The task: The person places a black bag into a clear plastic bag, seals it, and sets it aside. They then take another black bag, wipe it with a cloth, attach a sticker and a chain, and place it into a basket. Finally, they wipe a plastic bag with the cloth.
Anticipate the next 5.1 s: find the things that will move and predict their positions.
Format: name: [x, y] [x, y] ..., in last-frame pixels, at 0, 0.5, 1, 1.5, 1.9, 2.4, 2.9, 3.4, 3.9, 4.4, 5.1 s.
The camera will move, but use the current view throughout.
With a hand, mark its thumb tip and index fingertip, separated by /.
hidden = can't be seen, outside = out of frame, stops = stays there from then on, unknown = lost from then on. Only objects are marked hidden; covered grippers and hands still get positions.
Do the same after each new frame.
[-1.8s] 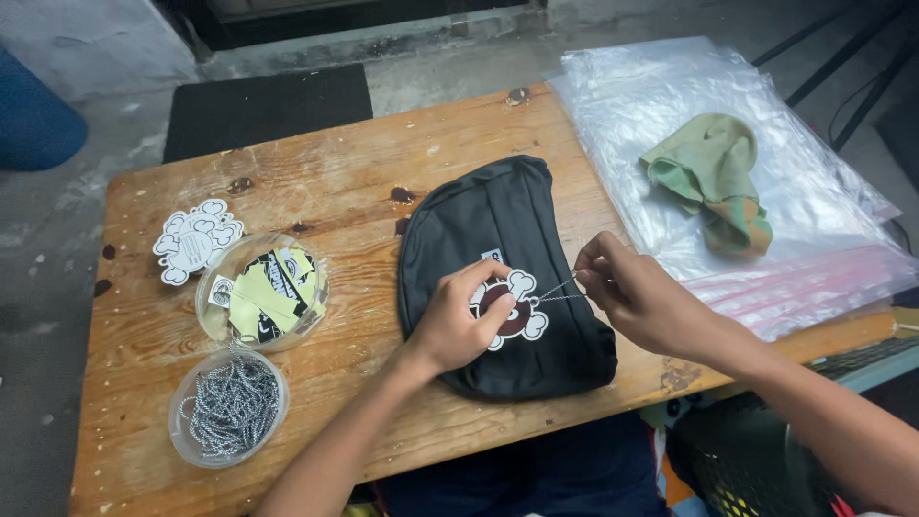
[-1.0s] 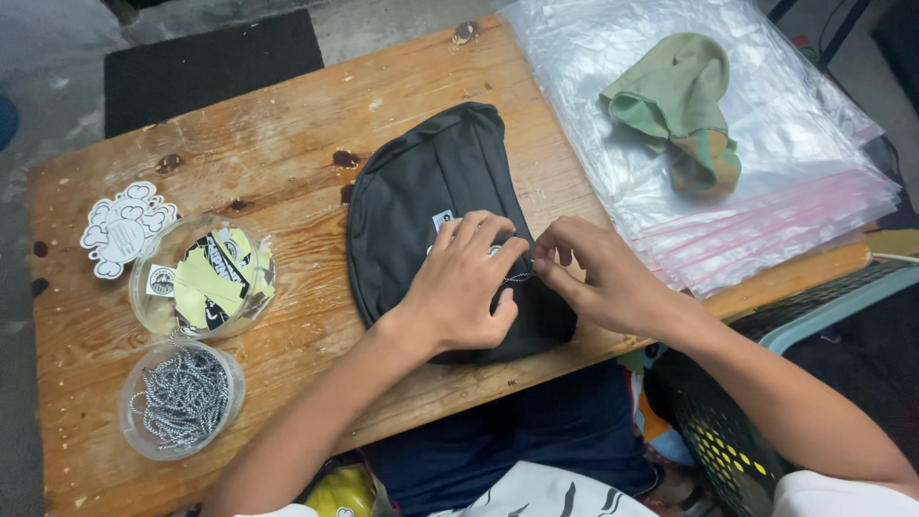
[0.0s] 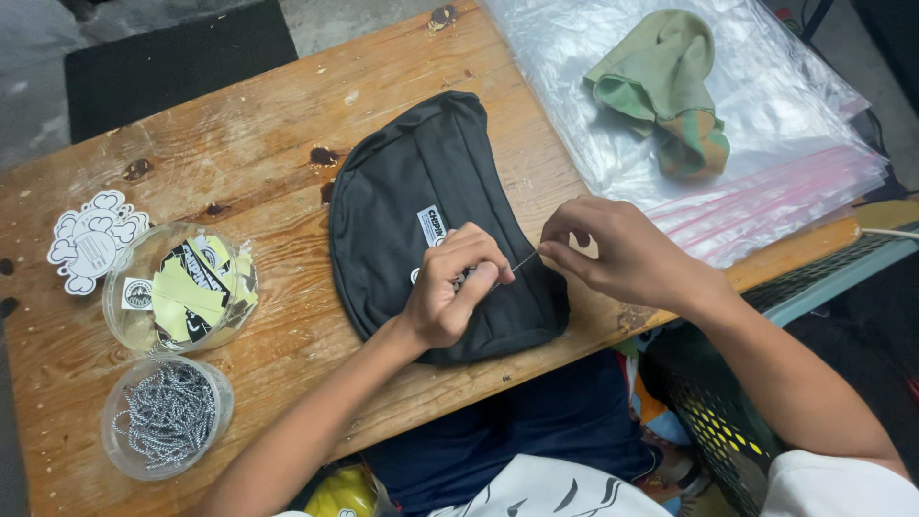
silver ball chain: [521, 263] [532, 287] [548, 289] [534, 287] [533, 284] [526, 276] [523, 271] [527, 269] [530, 272] stops
left hand: [497, 255]/[506, 284] [539, 271]/[543, 262] [546, 280]/[548, 281] [535, 275]/[523, 291] [533, 277]/[521, 295] [528, 268]/[525, 278] [521, 254]/[528, 244] [518, 254]/[533, 234] [522, 262]/[527, 268] [532, 273]/[533, 279] [534, 272]/[537, 271]
right hand: [546, 248]/[547, 247] [550, 255]/[545, 260] [558, 294]/[558, 284] [547, 308]/[547, 288] [549, 319]/[541, 292] [541, 296]/[544, 299] [549, 263]/[548, 264] [547, 266]/[547, 264] [553, 261]/[549, 259] [547, 262]/[547, 261] [547, 284]/[545, 275]

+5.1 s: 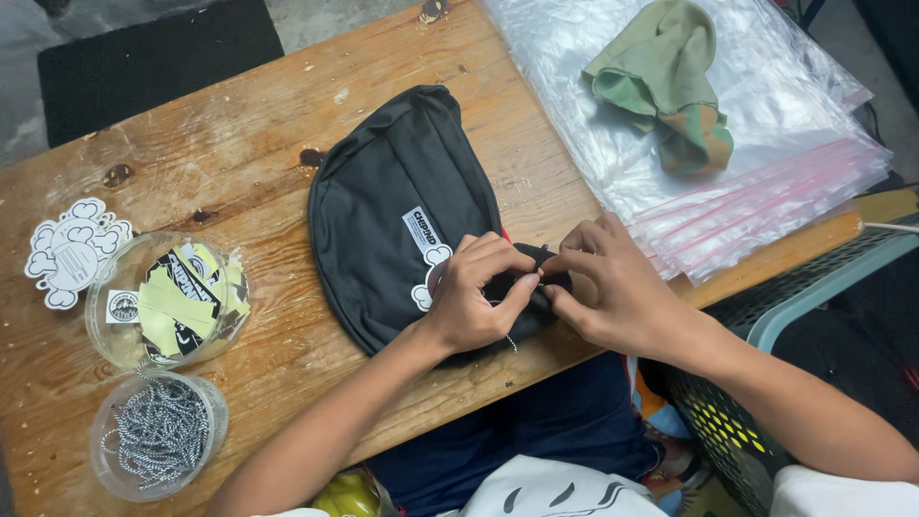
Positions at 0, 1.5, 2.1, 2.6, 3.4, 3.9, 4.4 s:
silver ball chain: [537, 276] [518, 297] [530, 280] [535, 277] [533, 265] [531, 275] [525, 273]
left hand: [535, 277]/[539, 276] [511, 262]/[524, 250] [526, 281]/[526, 279] [528, 267]/[526, 276] [527, 266]/[529, 272] [523, 269]/[521, 272] [526, 277]/[524, 279]
right hand: [548, 288]/[547, 279] [540, 314]/[539, 306] [544, 269]/[546, 270] [554, 269]/[543, 263] [541, 258]/[537, 250] [532, 275]/[525, 266] [536, 272]/[534, 270]

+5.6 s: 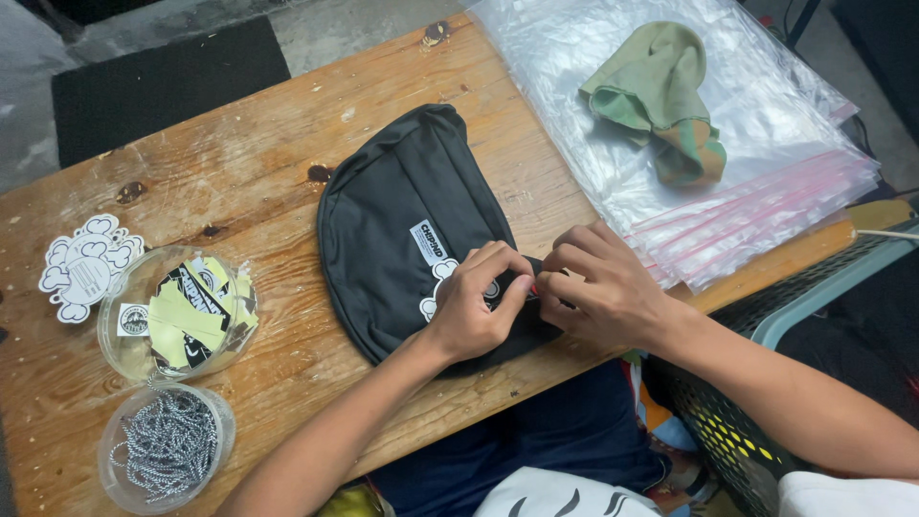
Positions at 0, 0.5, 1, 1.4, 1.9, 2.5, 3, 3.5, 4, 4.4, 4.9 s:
skull and crossbones tag: [451, 294] [451, 294] [473, 287] [485, 288] [488, 289] [487, 285] [462, 293] [464, 292] [477, 289] [478, 289] [468, 293]
right hand: [527, 289]/[556, 294] [541, 284]/[547, 282] [540, 286]/[544, 291] [544, 273]/[542, 286] [536, 279]/[538, 281] [534, 283]/[543, 278] [543, 289]/[540, 279] [533, 287]/[546, 284] [542, 276]/[540, 274] [542, 279]/[548, 283] [547, 284]/[547, 286]

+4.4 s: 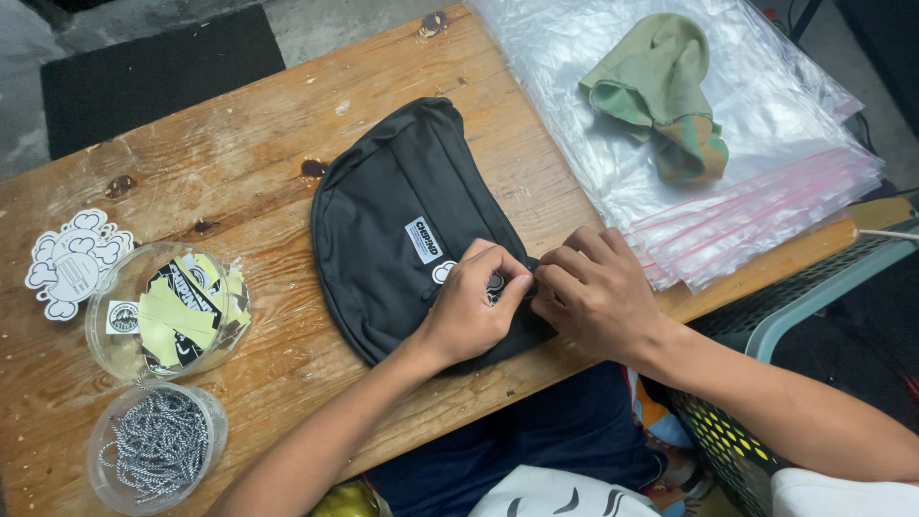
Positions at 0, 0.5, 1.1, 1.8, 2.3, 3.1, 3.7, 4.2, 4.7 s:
black zippered bag: [421, 237] [421, 237] [419, 243] [420, 256] [439, 282] outside [852, 431] stops
skull and crossbones tag: [474, 287] [464, 291] [457, 295] [456, 310] [389, 335] [906, 418] [775, 416] stops
silver ball chain: [531, 292] [533, 286] [530, 295] [512, 308] [408, 386] [870, 424] hidden hidden hidden
green cloth: [658, 95] [658, 95] [658, 95] [658, 95] [658, 95] [658, 95] [658, 95] [652, 79] [739, 49]
left hand: [527, 276]/[526, 283] [522, 273]/[523, 279] [519, 284]/[520, 285] [524, 395]/[521, 370] [403, 406]/[384, 393] outside/[898, 393] [855, 359]/[866, 350] [625, 193]/[628, 175] [595, 198]/[600, 191]
right hand: [539, 277]/[546, 281] [545, 282]/[545, 284] [546, 289]/[545, 286] [406, 170]/[377, 119] [515, 181]/[544, 182] outside [878, 328]/[895, 309] [649, 88]/[657, 85] outside/[798, 18]

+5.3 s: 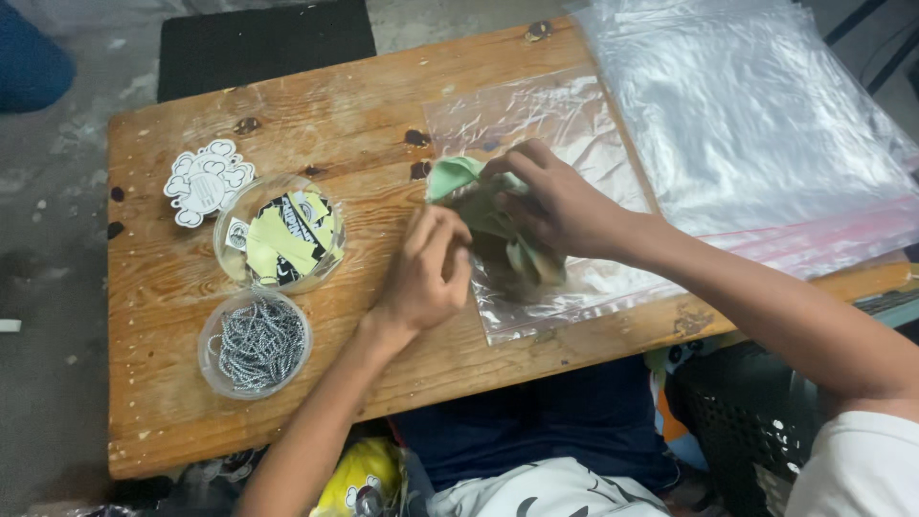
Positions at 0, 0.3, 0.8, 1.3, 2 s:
green cloth: [495, 223] [494, 229] [502, 261] [463, 132] [543, 115]
left hand: [468, 259]/[472, 243] [474, 214]/[456, 166] [494, 284]/[456, 175] [497, 304]/[477, 211] [496, 319]/[472, 228]
right hand: [502, 204]/[489, 170] [486, 255]/[459, 209] [503, 278]/[469, 250] [456, 145]/[453, 114] [541, 145]/[532, 115]

